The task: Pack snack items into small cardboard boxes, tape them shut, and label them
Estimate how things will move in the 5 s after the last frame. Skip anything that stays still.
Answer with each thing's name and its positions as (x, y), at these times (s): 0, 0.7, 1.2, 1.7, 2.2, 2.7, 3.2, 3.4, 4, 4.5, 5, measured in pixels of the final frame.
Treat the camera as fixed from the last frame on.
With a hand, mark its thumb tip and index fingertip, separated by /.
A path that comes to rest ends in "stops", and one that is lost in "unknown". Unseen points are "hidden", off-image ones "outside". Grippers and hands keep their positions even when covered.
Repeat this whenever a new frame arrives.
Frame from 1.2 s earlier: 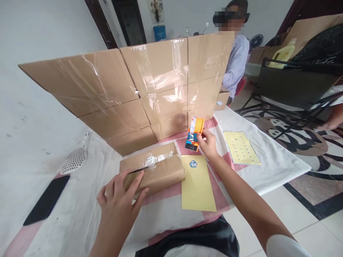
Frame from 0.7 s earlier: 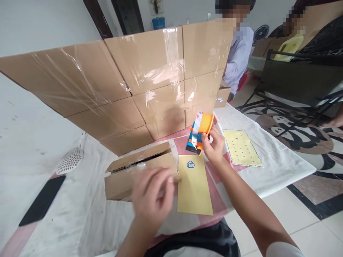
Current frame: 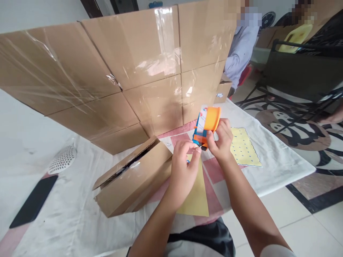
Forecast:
orange and blue tape dispenser: (206, 126) (201, 133) (207, 132) (217, 130) (227, 128) (199, 132) (198, 128) stops
small cardboard box: (134, 178) (134, 178) (134, 178) (134, 178) (134, 178) (134, 178) (134, 178) (134, 178) (140, 168) (146, 163) (152, 163)
strip of clear tape: hidden hidden (203, 152) (203, 153) (212, 157) (210, 163) (194, 164) (184, 170) (148, 154) (151, 156) (141, 151)
left hand: (199, 148)/(199, 151) (198, 149)/(197, 153) (206, 155)/(205, 157) (204, 154)/(204, 162) (213, 163)/(213, 172) (210, 166)/(211, 174) (189, 178)/(193, 181) (178, 185)/(184, 180) (143, 184)/(128, 168) (143, 183)/(134, 168) (142, 181)/(134, 166)
right hand: (208, 132)/(209, 136) (207, 124)/(210, 137) (216, 118)/(213, 133) unknown

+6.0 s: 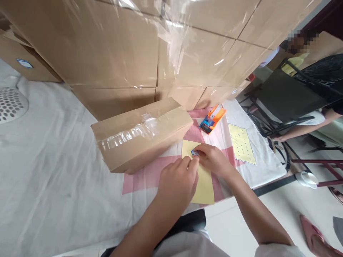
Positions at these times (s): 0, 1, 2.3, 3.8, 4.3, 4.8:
small cardboard box: (142, 136) (142, 136) (142, 136) (142, 136) (123, 142) (123, 143)
small blue and white label sticker: (195, 153) (193, 155) (193, 154) (203, 139) (182, 130) (182, 131)
right hand: (195, 155)/(194, 154) (195, 154)/(195, 158) (198, 152)/(193, 156) (201, 137)/(201, 138) (182, 128)/(184, 124) (183, 133)/(183, 130)

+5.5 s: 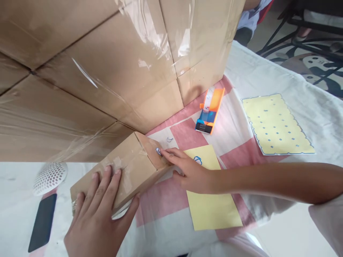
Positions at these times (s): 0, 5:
left hand: (135, 194)/(117, 169) (30, 127)/(24, 126)

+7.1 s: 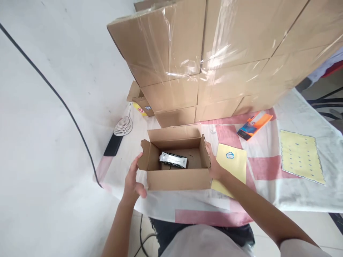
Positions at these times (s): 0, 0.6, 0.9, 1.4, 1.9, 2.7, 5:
orange and blue tape dispenser: (255, 126) (255, 126) (255, 126) (255, 126) (255, 126) (247, 132) (264, 144)
small cardboard box: (176, 160) (181, 151) (182, 151) (184, 156) (184, 159) (186, 149) (180, 150)
left hand: (143, 193)/(134, 157) (157, 167)/(155, 158) (160, 169)/(157, 160) (155, 161)/(146, 150) (187, 170)/(183, 154) (192, 162)/(185, 144) (248, 154)/(238, 155)
right hand: (195, 177)/(204, 142) (199, 172)/(208, 143) (201, 172)/(208, 144) (204, 175)/(209, 152) (224, 171)/(222, 148) (252, 133)/(250, 138) (285, 132)/(270, 139)

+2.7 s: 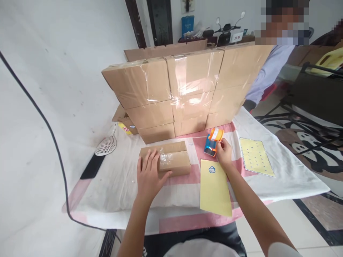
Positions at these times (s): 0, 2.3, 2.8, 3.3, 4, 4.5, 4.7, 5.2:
orange and blue tape dispenser: (214, 141) (227, 149) (214, 141) stops
strip of clear tape: hidden (215, 158) (209, 155) (215, 157) (179, 151) (166, 154) (162, 155) (163, 158)
left hand: (170, 170)/(162, 154) (215, 158)/(209, 160) (209, 154)/(201, 157) (214, 164)/(207, 165) (166, 168)/(163, 150) (165, 169)/(164, 154) stops
right hand: (217, 141)/(217, 145) (235, 138)/(229, 144) (224, 140)/(226, 138) (218, 157)/(216, 160) (178, 150)/(180, 156) (167, 152)/(167, 156) (162, 153)/(164, 155) (163, 155)/(165, 154)

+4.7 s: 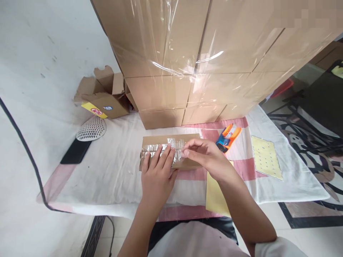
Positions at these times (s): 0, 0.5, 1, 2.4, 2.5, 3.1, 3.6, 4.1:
strip of clear tape: (181, 153) (182, 157) (181, 152) (169, 160) (171, 162) (179, 157) (176, 152) (172, 148)
left hand: (175, 165)/(176, 149) (173, 165)/(175, 150) (173, 165)/(174, 150) (179, 170)/(174, 155) (173, 166)/(174, 167) (179, 162)/(185, 171) (180, 162)/(182, 156) (180, 167)/(183, 153)
right hand: (181, 151)/(183, 154) (183, 153)/(185, 153) (183, 149)/(184, 148) (170, 156)/(170, 157) (170, 157)/(171, 159) (178, 148)/(178, 153) (177, 144)/(178, 149) (176, 145)/(177, 149)

